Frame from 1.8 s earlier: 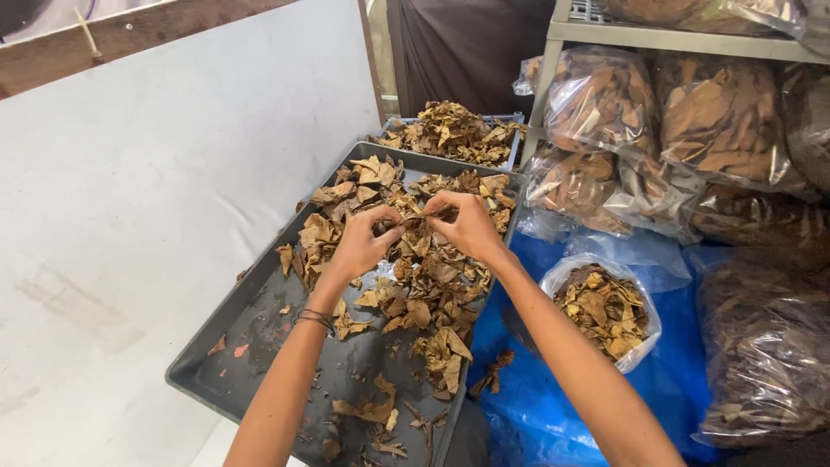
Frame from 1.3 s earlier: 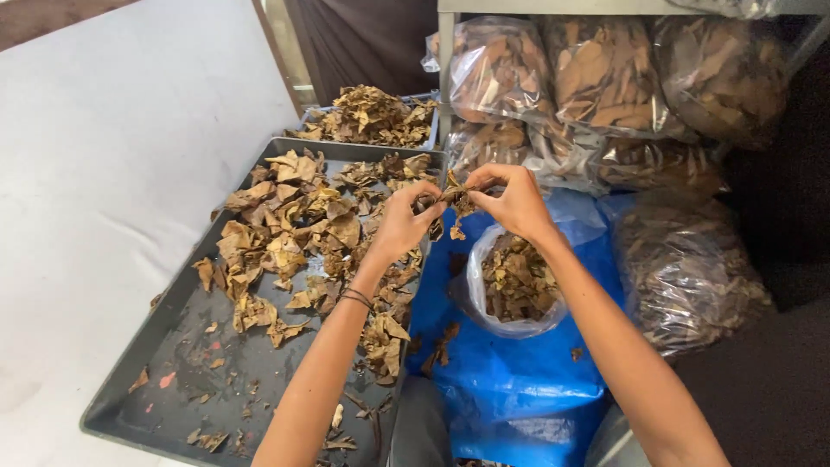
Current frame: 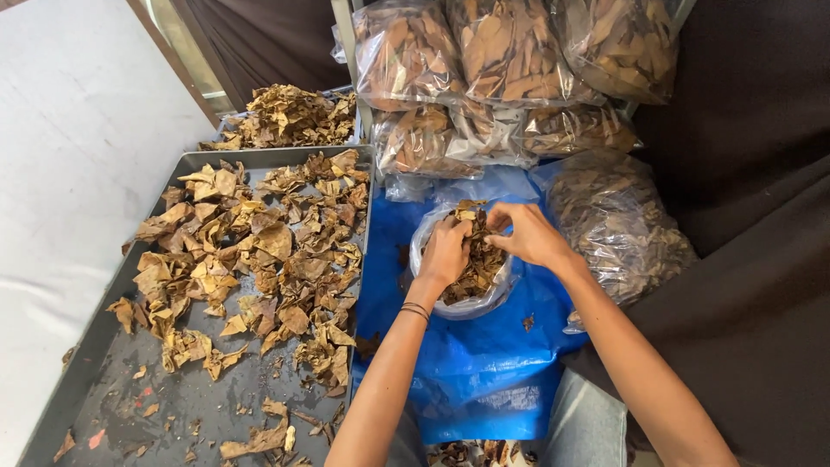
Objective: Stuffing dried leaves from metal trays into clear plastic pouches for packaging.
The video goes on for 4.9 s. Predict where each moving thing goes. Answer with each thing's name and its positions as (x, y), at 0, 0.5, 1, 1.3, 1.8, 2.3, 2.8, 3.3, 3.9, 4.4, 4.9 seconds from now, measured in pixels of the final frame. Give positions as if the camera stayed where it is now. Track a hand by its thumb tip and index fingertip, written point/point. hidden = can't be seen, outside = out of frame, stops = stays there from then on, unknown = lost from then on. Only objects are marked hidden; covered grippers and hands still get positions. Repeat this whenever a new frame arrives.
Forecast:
small handful of dried leaves: (475, 231) (469, 239) (469, 231) (462, 228) (457, 235) (471, 224) (461, 237) (468, 258) (472, 244) hidden hidden
left hand: (464, 242)/(465, 240) (468, 251)/(467, 242) (464, 267)/(466, 248) (463, 266)/(461, 260) (453, 259)/(452, 251) (465, 251)/(473, 228) (462, 263)/(456, 262) (462, 268)/(457, 278) (470, 277)/(473, 248) (448, 252)/(453, 232) (293, 274)/(293, 251)
right hand: (492, 240)/(490, 227) (484, 242)/(484, 238) (486, 237)/(486, 237) (469, 213)/(467, 204) (463, 231)/(470, 235) (484, 257)/(486, 251) (471, 239)/(465, 230) (472, 261)/(466, 258) (480, 232)/(461, 220) (458, 218)/(446, 211) (341, 257)/(326, 249)

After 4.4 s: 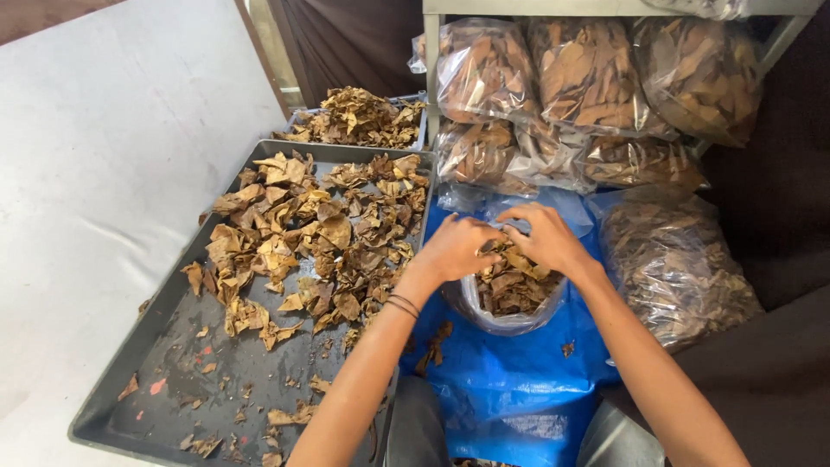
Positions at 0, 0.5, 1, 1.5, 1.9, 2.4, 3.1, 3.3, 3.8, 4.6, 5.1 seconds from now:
small handful of dried leaves: hidden (360, 254) (331, 276) (315, 274) (308, 275) (312, 258) (385, 217) (422, 211) (489, 258) (471, 279) hidden
left hand: (496, 259)/(502, 241) (346, 258)/(349, 237) (315, 301)/(314, 286) (294, 282)/(297, 266) (279, 275)/(284, 263) (291, 262)/(293, 251) (377, 226)/(368, 224) (415, 221)/(410, 216) (471, 283)/(446, 263) (458, 265)/(456, 278) (454, 270)/(446, 281)
right hand: (511, 227)/(499, 219) (394, 248)/(382, 238) (358, 261)/(346, 251) (342, 265)/(334, 259) (342, 282)/(333, 268) (337, 252)/(327, 238) (384, 221)/(383, 198) (417, 215)/(414, 196) (490, 255)/(479, 234) (461, 288)/(464, 289) (460, 291)/(460, 292)

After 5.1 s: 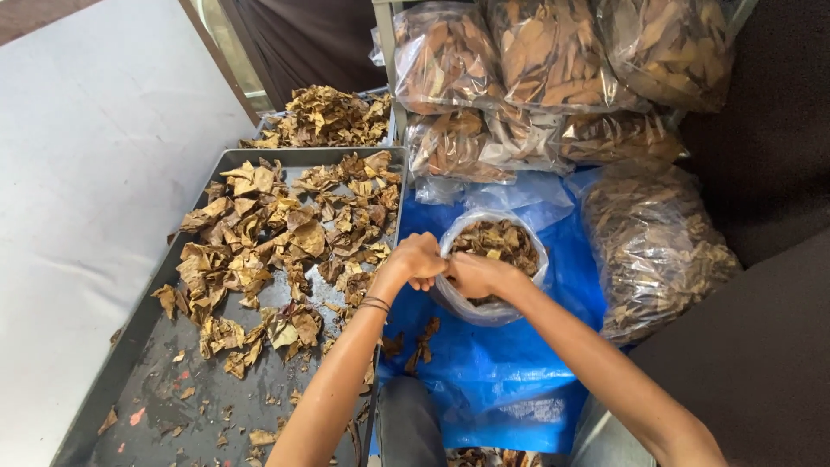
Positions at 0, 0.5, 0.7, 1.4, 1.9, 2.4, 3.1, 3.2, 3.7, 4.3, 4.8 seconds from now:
large clump of dried leaves: (320, 110) (320, 110) (320, 110) (320, 110) (320, 110) (320, 110) (320, 110) (320, 110) (320, 110) (324, 117) (330, 126)
left hand: (440, 266)/(434, 278) (444, 263)/(432, 264) (447, 261)/(434, 265) (452, 262)/(439, 271) (450, 276)/(444, 275) (447, 285)/(447, 278) (439, 260)/(423, 272) (431, 255)/(417, 252) (366, 227)/(356, 219) (322, 147)/(301, 120) (336, 163)/(317, 119)
right hand: (450, 286)/(451, 287) (463, 240)/(457, 223) (461, 277)/(461, 248) (460, 277)/(460, 269) (459, 278)/(463, 271) (461, 280)/(465, 278) (460, 264)/(457, 255) (465, 260)/(461, 252) (427, 229)/(421, 212) (348, 142)/(340, 103) (346, 145)/(324, 91)

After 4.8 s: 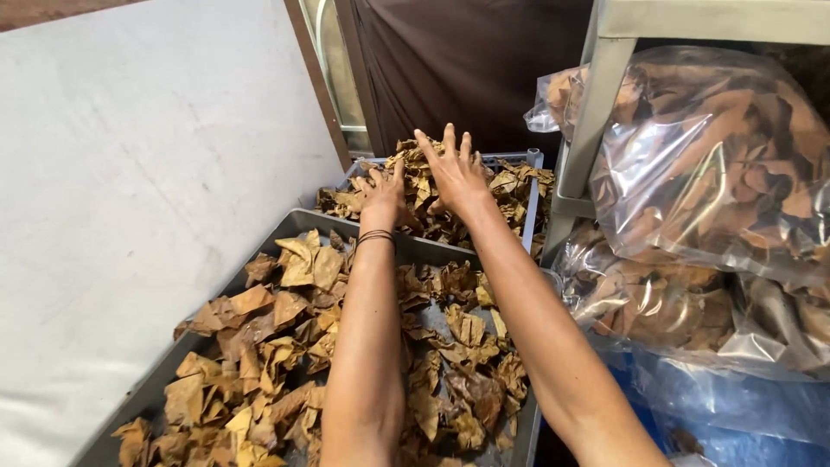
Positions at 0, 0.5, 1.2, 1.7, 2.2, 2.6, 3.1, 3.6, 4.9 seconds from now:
large clump of dried leaves: (418, 178) (408, 176) (399, 193) (396, 157) (349, 228) outside outside outside hidden
handful of broad dried leaves: hidden hidden hidden hidden hidden hidden hidden (342, 451) (503, 432)
left hand: (414, 226)/(399, 162) (394, 206)/(393, 182) (393, 212)/(392, 216) (380, 182)/(384, 146) (338, 282)/(317, 221) outside/(260, 423) outside/(263, 458) outside outside/(428, 431)
right hand: (437, 209)/(422, 131) (435, 182)/(409, 167) (429, 186)/(401, 192) (409, 176)/(403, 154) (377, 269)/(357, 216) outside/(312, 360) outside/(344, 426) (346, 460)/(339, 439) (541, 439)/(501, 408)

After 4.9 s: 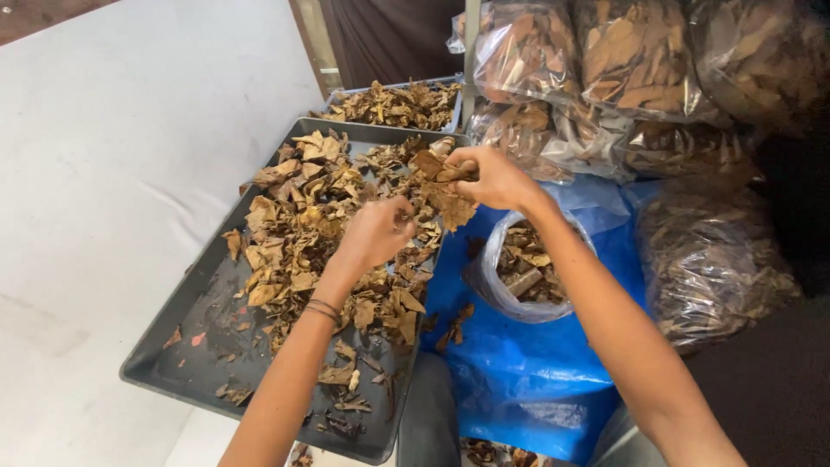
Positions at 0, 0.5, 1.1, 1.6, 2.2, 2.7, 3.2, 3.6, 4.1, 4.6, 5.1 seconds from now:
handful of broad dried leaves: (445, 184) (512, 221) (508, 260) hidden hidden hidden hidden hidden hidden hidden hidden
left hand: (411, 224)/(409, 211) (495, 255)/(475, 249) (486, 252)/(485, 261) (498, 251)/(488, 259) (495, 252)/(485, 258) (498, 254)/(491, 254) (502, 256)/(494, 243) (500, 247)/(489, 241) (474, 226)/(460, 226) (378, 222)/(369, 225) (366, 221)/(358, 220)
right hand: (463, 184)/(444, 174) (527, 221)/(515, 215) (513, 264)/(507, 264) (506, 262)/(506, 268) (523, 256)/(504, 247) (523, 278)/(525, 280) (517, 266)/(516, 276) (533, 276)/(519, 269) (515, 232)/(499, 228) (430, 215)/(425, 209) (399, 221)/(391, 214)

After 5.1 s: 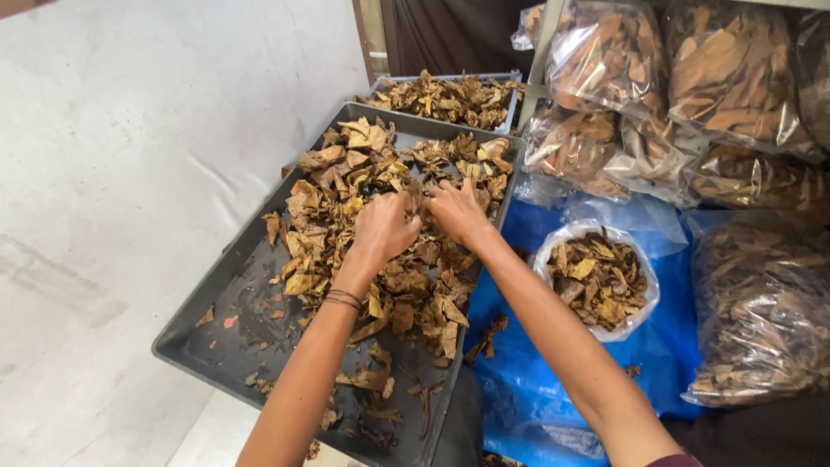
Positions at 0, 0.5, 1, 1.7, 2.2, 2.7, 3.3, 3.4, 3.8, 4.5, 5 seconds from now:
small handful of dark dried leaves: (428, 214) (427, 215) (439, 220) (437, 235) (441, 231) (442, 240) (496, 226) (515, 224) (575, 247) (580, 262) (574, 249)
left hand: (407, 212)/(398, 210) (418, 216)/(410, 210) (427, 222)/(420, 210) (422, 215)/(417, 199) (424, 217)/(420, 203) (424, 216)/(421, 202) (441, 204)/(441, 195) (451, 206)/(454, 196) (533, 243)/(510, 222) (539, 255)/(524, 261) (540, 248)/(523, 254)
right hand: (439, 215)/(431, 207) (433, 212)/(422, 205) (447, 213)/(432, 209) (435, 251)/(432, 223) (428, 250)/(429, 229) (439, 249)/(434, 233) (494, 251)/(483, 228) (511, 247)/(502, 223) (572, 269)/(565, 245) (589, 295)/(589, 271) (578, 273)/(575, 257)

